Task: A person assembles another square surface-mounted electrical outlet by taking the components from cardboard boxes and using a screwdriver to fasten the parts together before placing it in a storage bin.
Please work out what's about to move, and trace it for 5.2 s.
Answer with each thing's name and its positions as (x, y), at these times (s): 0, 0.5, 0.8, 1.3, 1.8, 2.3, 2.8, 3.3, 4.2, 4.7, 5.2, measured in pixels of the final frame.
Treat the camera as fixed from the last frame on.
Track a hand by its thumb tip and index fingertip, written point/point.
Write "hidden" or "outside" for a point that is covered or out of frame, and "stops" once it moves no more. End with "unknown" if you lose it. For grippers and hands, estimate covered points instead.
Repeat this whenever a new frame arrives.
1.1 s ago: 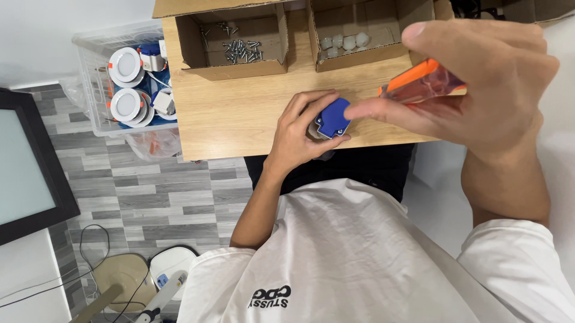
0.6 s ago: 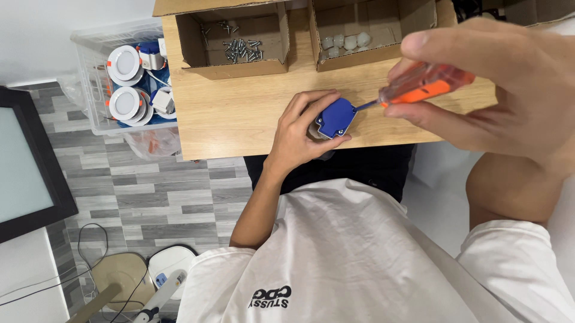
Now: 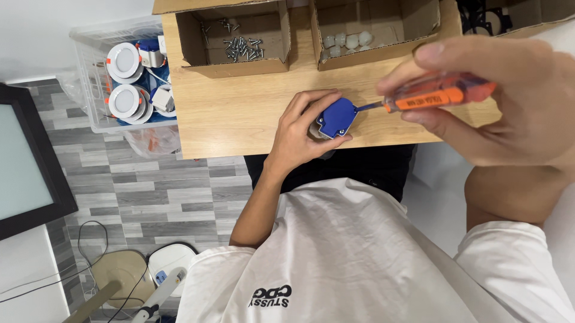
white square outlet with blue cover: (335, 119) (335, 120) (335, 121) (336, 120) (336, 118) (335, 119) (347, 126) (354, 138) (349, 141) (346, 142) (352, 137)
orange-handled screwdriver: (422, 93) (419, 86) (419, 81) (461, 80) (447, 85) (385, 99) (378, 96) stops
left hand: (354, 140)/(340, 99) (354, 141)/(341, 99) (354, 141)/(341, 100) (354, 141)/(341, 99) (353, 141)/(338, 97) (349, 134)/(336, 96) (348, 150)/(341, 116) (350, 161)/(353, 130) (349, 164)/(347, 132) (349, 173)/(337, 108) (354, 176)/(347, 115)
right hand: (417, 115)/(422, 55) (364, 114)/(431, 51) (372, 106)/(435, 28) (411, 88)/(478, 42) (476, 93)/(529, 61) (405, 116)/(432, 100) (396, 120)/(415, 103) (365, 151)/(367, 110) (369, 160)/(358, 113) (354, 178)/(360, 129) (362, 161)/(370, 119)

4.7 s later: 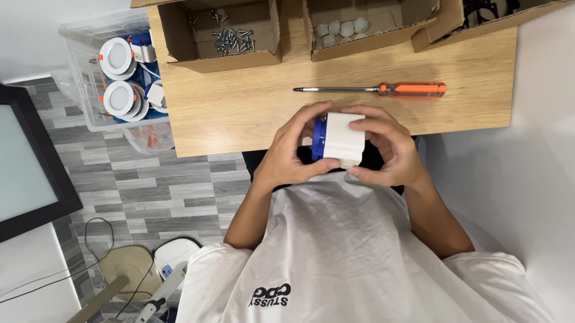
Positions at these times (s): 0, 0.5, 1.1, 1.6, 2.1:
left hand: (343, 172)/(329, 104) (348, 174)/(338, 112) (345, 168)/(345, 125) (346, 174)/(331, 108) (344, 163)/(336, 111)
right hand: (349, 175)/(354, 125) (357, 158)/(365, 114) (351, 175)/(364, 108) (356, 166)/(375, 110) (347, 162)/(374, 119)

